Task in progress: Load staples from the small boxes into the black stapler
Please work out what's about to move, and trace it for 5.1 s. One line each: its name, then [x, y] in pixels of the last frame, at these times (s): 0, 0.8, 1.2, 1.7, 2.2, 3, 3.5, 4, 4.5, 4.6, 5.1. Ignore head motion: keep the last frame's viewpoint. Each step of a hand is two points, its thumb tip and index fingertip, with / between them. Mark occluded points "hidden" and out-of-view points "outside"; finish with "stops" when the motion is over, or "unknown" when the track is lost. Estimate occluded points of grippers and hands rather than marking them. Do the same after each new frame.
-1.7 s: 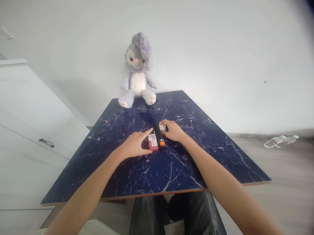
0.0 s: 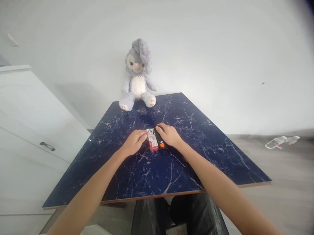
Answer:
black stapler with orange button: [159, 138] [160, 139] [160, 139] [161, 138] [183, 119] [204, 118] [204, 118] [204, 118] [204, 118] [204, 118] [198, 116]
red and white staple box: [153, 142] [154, 142] [153, 141] [155, 140] [178, 125] [196, 121] [196, 121] [196, 121] [196, 121] [196, 121] [193, 121]
small white box with black pattern: [150, 131] [150, 132] [152, 131] [153, 130] [174, 119] [190, 115] stops
left hand: [146, 135]/[150, 133] [154, 151]/[153, 136] [153, 150]/[155, 136] [156, 150]/[156, 135] [182, 133]/[177, 124] [167, 126]/[166, 120] [170, 129]/[171, 129] [166, 125]/[167, 129] [169, 127]/[164, 119] [168, 126]/[162, 117] [171, 129]/[167, 124]
right hand: [158, 127]/[156, 128] [158, 126]/[160, 137] [159, 126]/[159, 134] [157, 130]/[159, 126] [181, 117]/[183, 115] [178, 123]/[176, 122] [174, 131]/[170, 132] [182, 119]/[182, 111] [175, 123]/[176, 110] [169, 128]/[165, 118] [200, 115]/[202, 117]

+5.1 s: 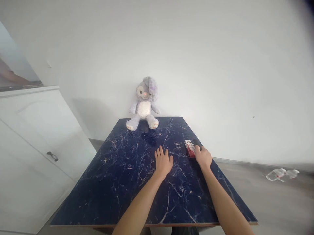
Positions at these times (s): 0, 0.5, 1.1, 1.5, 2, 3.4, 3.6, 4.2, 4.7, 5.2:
black stapler with orange button: [195, 145] [166, 145] [126, 149] [126, 149] [126, 151] [126, 152] [128, 151] [132, 157] stops
red and white staple box: [191, 148] [162, 151] [121, 150] [119, 151] [118, 149] [116, 150] [114, 147] [128, 149] [144, 147] [145, 150]
small white box with black pattern: [188, 142] [161, 143] [121, 143] stops
left hand: [171, 155]/[168, 150] [148, 164]/[148, 159] [124, 157]/[116, 151] [122, 158]/[119, 151] [118, 160]/[119, 153] [114, 152]/[113, 150] [112, 152]/[111, 149] [125, 153]/[126, 148] [141, 149]/[141, 144] [141, 151]/[141, 147]
right hand: [197, 145]/[199, 146] [166, 146]/[167, 148] [132, 151]/[133, 143] [133, 149]/[132, 141] [140, 146]/[137, 141] [138, 146]/[137, 145] [140, 144]/[140, 141] [149, 156]/[148, 155] [149, 150]/[149, 147] [155, 147]/[154, 144]

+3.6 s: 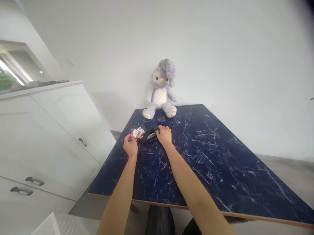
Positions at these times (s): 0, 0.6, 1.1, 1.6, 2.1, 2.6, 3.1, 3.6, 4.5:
black stapler with orange button: [148, 136] [155, 138] stops
red and white staple box: [133, 134] [148, 136] [165, 135] [166, 137] [165, 136] [167, 137] [167, 139] [170, 140] [167, 139]
left hand: [132, 138]/[130, 135] [146, 138]/[145, 133] [161, 135]/[160, 131] [161, 137]/[160, 134] [160, 138]/[157, 138] [163, 138]/[160, 139] [164, 139]/[161, 139] [168, 142]/[167, 138] [168, 141]/[165, 135]
right hand: [159, 131]/[158, 129] [170, 142]/[168, 142] [169, 136]/[168, 134] [175, 134]/[174, 132] [175, 134]/[173, 133] [174, 134]/[175, 132] [173, 134]/[173, 133] [176, 133]/[174, 133] [169, 140]/[167, 133]

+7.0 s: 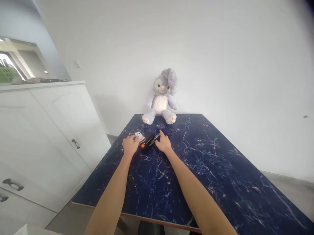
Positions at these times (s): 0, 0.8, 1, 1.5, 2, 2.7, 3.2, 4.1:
black stapler with orange button: [149, 142] [148, 142] [148, 142] [152, 146] [159, 147] [162, 150] [172, 153] [173, 149]
red and white staple box: [141, 139] [144, 140] [144, 141] [146, 141] [171, 162] [178, 166] stops
left hand: [137, 136]/[136, 136] [140, 135]/[140, 134] [143, 139]/[142, 135] [149, 139]/[150, 137] [177, 167]/[179, 161] [155, 143]/[157, 141] [160, 146]/[162, 141] [162, 146]/[162, 148]
right hand: [157, 140]/[160, 130] [159, 141]/[157, 132] [160, 141]/[157, 134] [160, 147]/[157, 141] [172, 150]/[168, 144] [168, 153]/[168, 152] [177, 155]/[179, 155] [184, 149]/[180, 144]

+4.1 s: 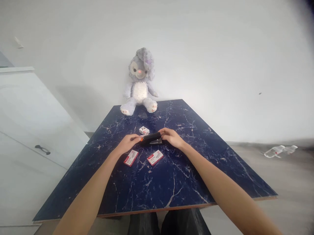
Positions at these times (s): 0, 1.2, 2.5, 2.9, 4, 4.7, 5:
black stapler with orange button: [151, 139] [149, 140] [152, 145] stops
red and white staple box: [155, 157] [155, 157] [153, 139] [145, 135] stops
silver strip of staples: hidden hidden hidden hidden [154, 135] [162, 126] [170, 121]
left hand: [141, 138]/[143, 140] [140, 139]/[145, 137] [148, 139]/[150, 136] [140, 133]/[141, 131] stops
right hand: [163, 137]/[160, 133] [171, 137]/[169, 138] [154, 144]/[152, 136] [156, 140]/[153, 132] [158, 137]/[157, 137] [165, 127]/[164, 128] [173, 122]/[171, 122]

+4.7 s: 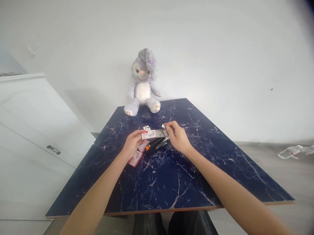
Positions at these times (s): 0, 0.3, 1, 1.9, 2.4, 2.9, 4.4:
red and white staple box: [150, 134] [149, 134] [151, 131] [168, 156] [165, 160] stops
silver strip of staples: [164, 126] [173, 121] hidden hidden [168, 127] [168, 129] hidden
left hand: [144, 134]/[145, 131] [144, 134]/[145, 132] [147, 136]/[147, 130] [165, 158]/[167, 156] [153, 142]/[155, 140] [151, 144]/[153, 137] [152, 147]/[152, 134]
right hand: [168, 127]/[167, 128] [176, 122]/[174, 122] [165, 128]/[165, 127] [172, 124]/[173, 127] [166, 129]/[173, 132] [166, 129]/[166, 129] [171, 124]/[164, 120]

